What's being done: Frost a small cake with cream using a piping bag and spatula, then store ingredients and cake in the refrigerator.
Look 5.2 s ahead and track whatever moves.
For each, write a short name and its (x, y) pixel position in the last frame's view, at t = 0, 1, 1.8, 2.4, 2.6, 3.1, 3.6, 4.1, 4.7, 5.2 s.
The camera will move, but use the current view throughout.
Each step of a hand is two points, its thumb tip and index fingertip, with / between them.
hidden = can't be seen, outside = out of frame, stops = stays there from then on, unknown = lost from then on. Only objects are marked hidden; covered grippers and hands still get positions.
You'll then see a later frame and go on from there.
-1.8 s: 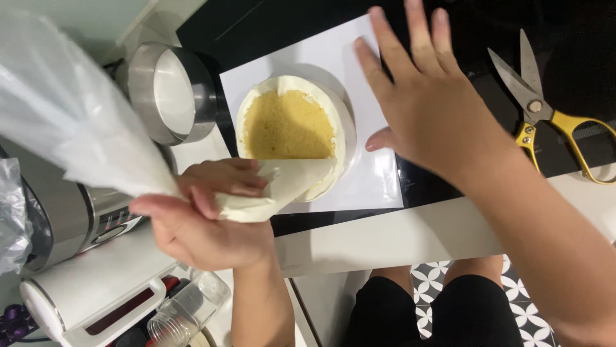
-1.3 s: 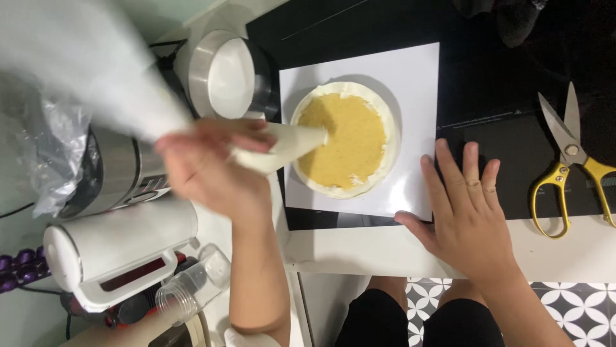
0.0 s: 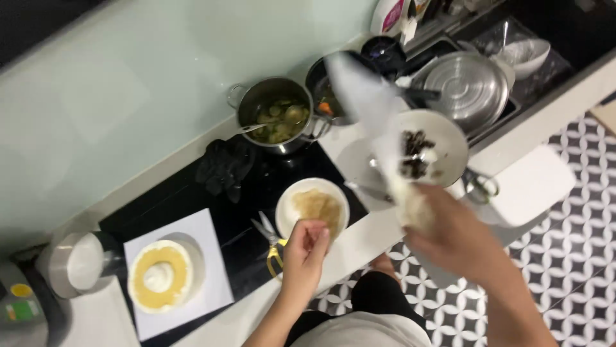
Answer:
clear piping bag of cream: (390, 154) (512, 98) hidden hidden hidden hidden hidden hidden hidden hidden
grey cutlery drawer: hidden hidden (323, 324) outside stops
left hand: (326, 229)/(325, 227) (390, 283)/(380, 283) outside outside outside outside outside outside outside outside
right hand: (409, 234)/(414, 188) (504, 153)/(540, 135) outside/(357, 334) outside outside outside outside outside outside outside

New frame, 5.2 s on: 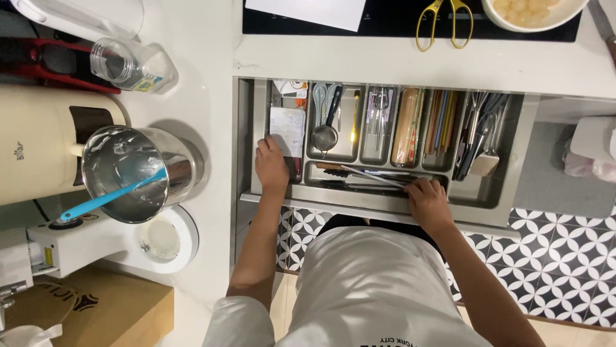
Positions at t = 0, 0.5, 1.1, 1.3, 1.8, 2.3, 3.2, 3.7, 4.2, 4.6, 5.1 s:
round cake on square white board: (306, 8) (306, 8) (306, 8) (306, 8) outside outside outside outside outside outside outside
grey cutlery drawer: (385, 154) (385, 154) (385, 132) (383, 129) hidden hidden hidden hidden hidden hidden hidden
icing spatula with wooden handle: hidden hidden (241, 194) (258, 169) outside outside outside outside outside outside outside
left hand: (277, 164)/(271, 135) (285, 167)/(267, 160) (246, 228)/(246, 208) (266, 184)/(267, 168) outside outside outside outside (291, 0)/outside (273, 6)/outside outside
right hand: (410, 197)/(406, 190) (345, 175)/(340, 167) (276, 134)/(277, 114) (280, 119)/(278, 111) outside outside outside outside (319, 0)/outside outside (337, 1)/outside

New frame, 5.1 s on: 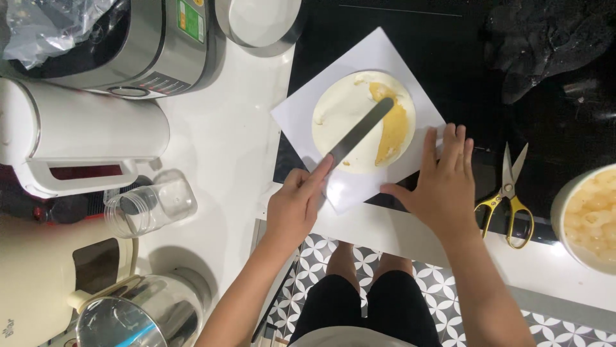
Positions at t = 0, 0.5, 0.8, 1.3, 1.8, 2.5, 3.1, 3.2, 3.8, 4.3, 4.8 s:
icing spatula with wooden handle: (348, 144) (357, 143) (364, 168) (338, 171) (364, 145) (358, 142) (341, 135) (358, 149) (354, 138) (360, 212) (327, 136)
left hand: (319, 188)/(328, 159) (330, 191)/(338, 164) (322, 207)/(341, 178) (314, 226)/(320, 203) (347, 196)/(349, 163) (333, 190)/(341, 161) (320, 188)/(322, 157) (331, 200)/(339, 167) (335, 195)/(336, 167) (327, 246)/(338, 220) (303, 189)/(307, 156)
right hand: (382, 192)/(430, 131) (362, 199)/(418, 174) (464, 157)/(455, 140) (441, 140)/(403, 124) (414, 154)/(430, 72) (512, 84)/(534, 52) (398, 186)/(441, 136) (395, 189)/(439, 132) (359, 204)/(407, 176) (417, 158)/(444, 114) (400, 170)/(438, 108)

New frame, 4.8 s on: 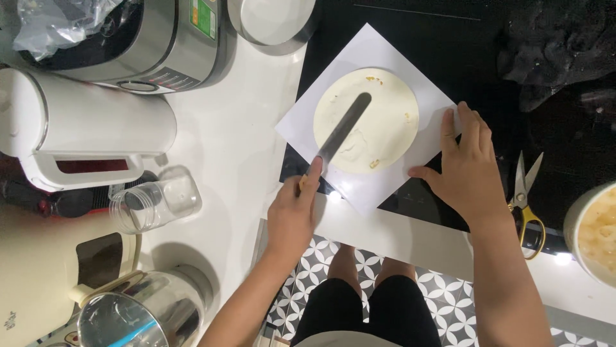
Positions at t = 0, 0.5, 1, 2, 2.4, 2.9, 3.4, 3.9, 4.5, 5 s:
round cake on square white board: (367, 120) (376, 116) (363, 109) (365, 111) (365, 113) (364, 107) (364, 106) (363, 110) (344, 111) (346, 111)
icing spatula with wooden handle: (336, 140) (386, 193) (356, 127) (338, 137) (388, 195) (356, 145) (330, 150) (370, 172) (333, 126) (343, 210)
left hand: (310, 192)/(316, 159) (357, 242)/(363, 212) (329, 177)/(334, 147) (313, 187)/(317, 156) (357, 239)/(365, 210) (334, 193)/(337, 165) (314, 206)/(312, 177) (344, 225)/(351, 188) (315, 181)/(314, 154) (319, 255)/(325, 229)
right hand: (409, 176)/(450, 115) (405, 177)/(458, 131) (338, 230)/(346, 216) (403, 169)/(440, 112) (407, 167)/(439, 114) (390, 172)/(440, 123) (387, 174)/(438, 128) (383, 181)/(436, 139) (358, 211)/(362, 190) (396, 162)/(426, 101)

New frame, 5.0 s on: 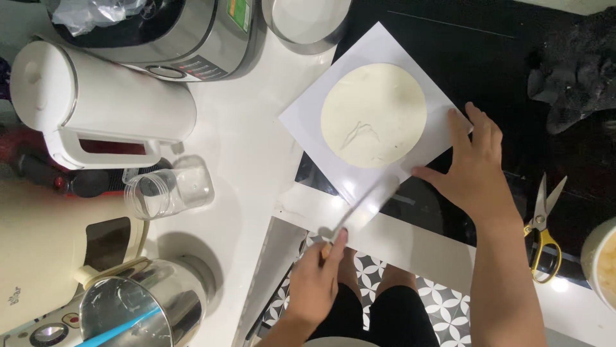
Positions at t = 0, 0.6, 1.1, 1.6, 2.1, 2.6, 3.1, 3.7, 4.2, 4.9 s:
round cake on square white board: (373, 116) (372, 118) (406, 117) (394, 126) (395, 126) (392, 125) (395, 127) (376, 140) stops
icing spatula with wooden handle: (360, 215) (339, 148) (391, 193) (381, 133) (368, 220) (349, 137) (395, 202) (373, 148) (356, 169) (318, 144)
left hand: (331, 259)/(341, 233) (318, 202)/(321, 169) (358, 243)/(367, 216) (345, 176)/(357, 149) (338, 258)/(349, 234) (323, 190)/(328, 157) (357, 246)/(372, 216) (343, 193)/(349, 167) (327, 216)/(332, 188) (298, 199)/(301, 168)
right hand: (418, 172)/(456, 114) (401, 181)/(451, 128) (384, 189)/(456, 172) (408, 208)/(431, 186) (434, 174)/(488, 111) (424, 174)/(479, 111) (424, 189)/(482, 111) (364, 245)/(408, 211) (431, 197)/(458, 170) (417, 182)/(452, 104)

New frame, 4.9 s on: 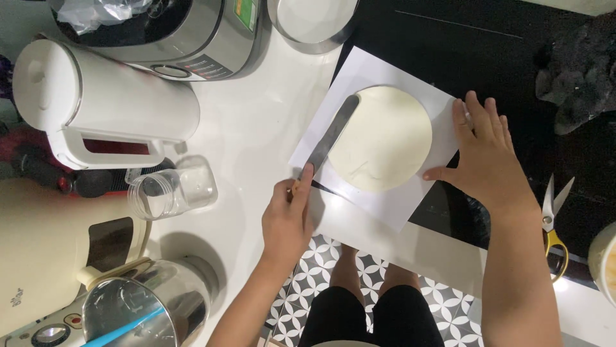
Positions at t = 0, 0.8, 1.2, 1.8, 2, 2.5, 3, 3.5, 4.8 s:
round cake on square white board: (379, 138) (377, 139) (392, 139) (380, 145) (380, 145) (381, 147) (379, 144) (379, 144) (371, 155)
icing spatula with wooden handle: (325, 144) (377, 196) (391, 209) (359, 147) (357, 158) (376, 245) (339, 151) (377, 193) (345, 20)
left hand: (304, 198)/(309, 167) (345, 247)/(355, 214) (365, 265)/(370, 235) (325, 195)/(334, 169) (320, 204)/(335, 177) (339, 285)/(356, 258) (314, 206)/(322, 174) (348, 249)/(359, 215) (336, 114)/(330, 102)
right hand: (423, 182)/(460, 104) (421, 182)/(458, 106) (422, 202)/(455, 139) (381, 239)/(389, 218) (418, 211)/(428, 190) (430, 187)/(450, 152) (430, 184)/(450, 149) (431, 185)/(451, 149) outside

